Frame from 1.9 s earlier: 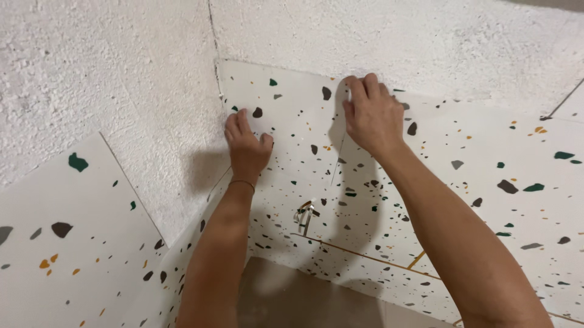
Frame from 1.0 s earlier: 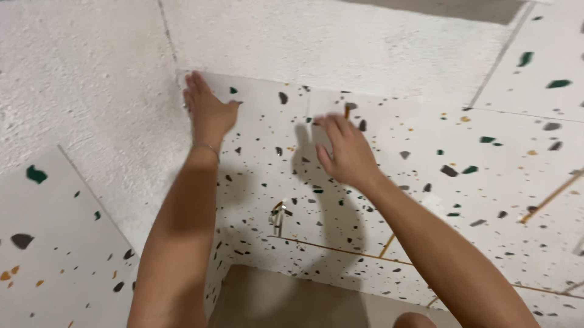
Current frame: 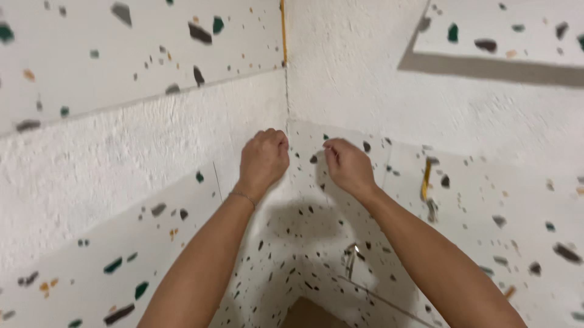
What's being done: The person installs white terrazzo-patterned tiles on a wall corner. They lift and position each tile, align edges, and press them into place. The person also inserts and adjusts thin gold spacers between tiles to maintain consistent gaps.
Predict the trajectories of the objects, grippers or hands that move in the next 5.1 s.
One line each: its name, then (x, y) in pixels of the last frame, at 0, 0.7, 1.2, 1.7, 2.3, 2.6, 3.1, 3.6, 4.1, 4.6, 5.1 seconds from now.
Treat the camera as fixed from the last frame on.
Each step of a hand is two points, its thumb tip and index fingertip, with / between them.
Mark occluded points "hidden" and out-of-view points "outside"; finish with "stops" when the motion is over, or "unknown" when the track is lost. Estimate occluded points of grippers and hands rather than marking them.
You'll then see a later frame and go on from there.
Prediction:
long gold spacer strip: hidden outside outside outside (162, 2) (198, 64) outside outside outside stops
left hand: (279, 143)/(282, 147) outside outside outside outside outside outside outside outside outside outside
right hand: (329, 153)/(327, 148) outside outside outside (236, 89)/(218, 82) (279, 157)/(265, 156) (151, 46)/(165, 50) outside outside outside outside

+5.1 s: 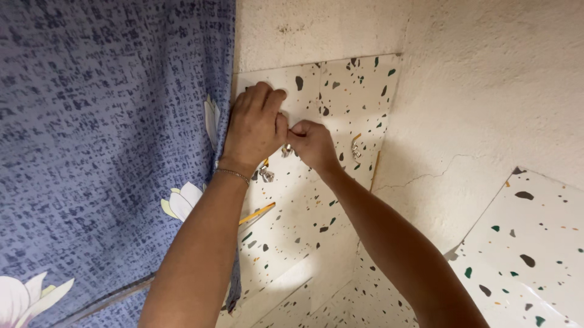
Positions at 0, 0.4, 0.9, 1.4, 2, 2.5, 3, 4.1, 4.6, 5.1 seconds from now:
white terrazzo tile: (356, 111) (356, 111) (356, 111) (356, 111) (356, 111) (356, 111) (356, 111) (350, 125) (354, 143) (418, 186)
curled gold spacer strip: (355, 149) (355, 149) (359, 143) (381, 143) (340, 165) (303, 184) stops
right hand: (281, 134)/(291, 142) (367, 136)/(366, 140) (360, 141)/(362, 142) (369, 146)/(373, 146) (289, 178)/(295, 169) (362, 95)/(351, 48) (371, 86)/(357, 50) (383, 90)/(380, 93) (406, 119)/(405, 122) (487, 164)/(482, 169)

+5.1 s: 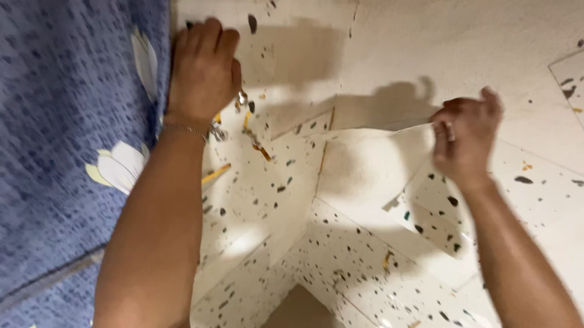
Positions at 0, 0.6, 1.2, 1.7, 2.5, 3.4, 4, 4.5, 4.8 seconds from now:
white terrazzo tile: (370, 134) (356, 235) (319, 244) (300, 238) (303, 213) (304, 226) (286, 244) (305, 224) (285, 249)
left hand: (228, 58)/(231, 42) (316, 233)/(307, 223) (285, 260)/(279, 268) (277, 261)/(275, 270) (264, 237)/(267, 231) (271, 220)/(274, 213) (274, 221)/(277, 219) (280, 219)/(277, 213) (299, 211)/(300, 208)
right hand: (430, 113)/(426, 117) (348, 201)/(345, 197) (360, 219)/(356, 209) (333, 256)/(329, 250) (313, 232)/(313, 236) (311, 244)/(311, 247) (303, 259)/(302, 261) (311, 244)/(309, 245) (309, 258)/(307, 257)

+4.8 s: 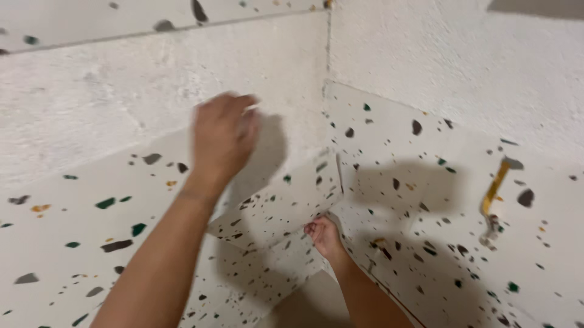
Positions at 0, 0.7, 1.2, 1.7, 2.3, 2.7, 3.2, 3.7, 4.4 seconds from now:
white terrazzo tile: (278, 205) (295, 247) (277, 254) (298, 201) (308, 178) (304, 183) (311, 236) stops
left hand: (253, 114)/(253, 106) (306, 119)/(307, 116) (295, 140)/(293, 136) (212, 119)/(205, 117) (234, 156)/(229, 153) (230, 141)/(233, 134) (320, 103)/(323, 82) (320, 98)/(328, 87) (324, 126)/(334, 108)
right hand: (316, 220)/(313, 219) (321, 242)/(318, 242) (323, 241)/(322, 242) (327, 213)/(329, 215) (328, 216)/(325, 216) (327, 220)/(328, 224) (330, 234)/(329, 236) (331, 229)/(331, 230) (335, 229)/(331, 226)

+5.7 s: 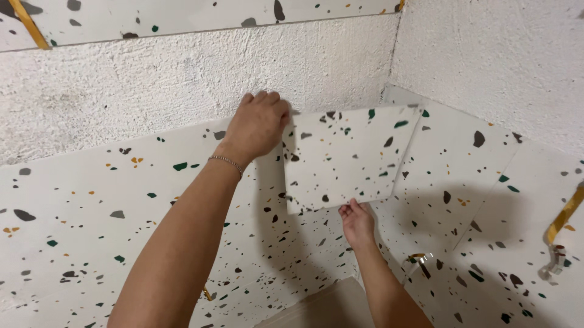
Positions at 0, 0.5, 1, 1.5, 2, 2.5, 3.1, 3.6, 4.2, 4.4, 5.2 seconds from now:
white terrazzo tile: (347, 157) (349, 150) (351, 153) (350, 154) (345, 145) (345, 142) (346, 156) (352, 146) (350, 145) (351, 143) (354, 147)
left hand: (283, 119)/(281, 117) (283, 112)/(280, 109) (287, 113)/(281, 112) (285, 113)/(278, 108) (292, 110)/(283, 107) (291, 106)/(281, 104) (291, 107)/(284, 104) (295, 104)/(282, 102) (294, 104)/(281, 102) (295, 104)/(282, 102) (298, 106)/(287, 103)
right hand: (354, 199)/(354, 200) (356, 188)/(353, 190) (358, 191)/(357, 194) (357, 191)/(356, 192) (353, 189)/(351, 191) (352, 187)/(350, 189) (345, 198)/(344, 201) (360, 191)/(360, 191) (356, 187)/(355, 187) stops

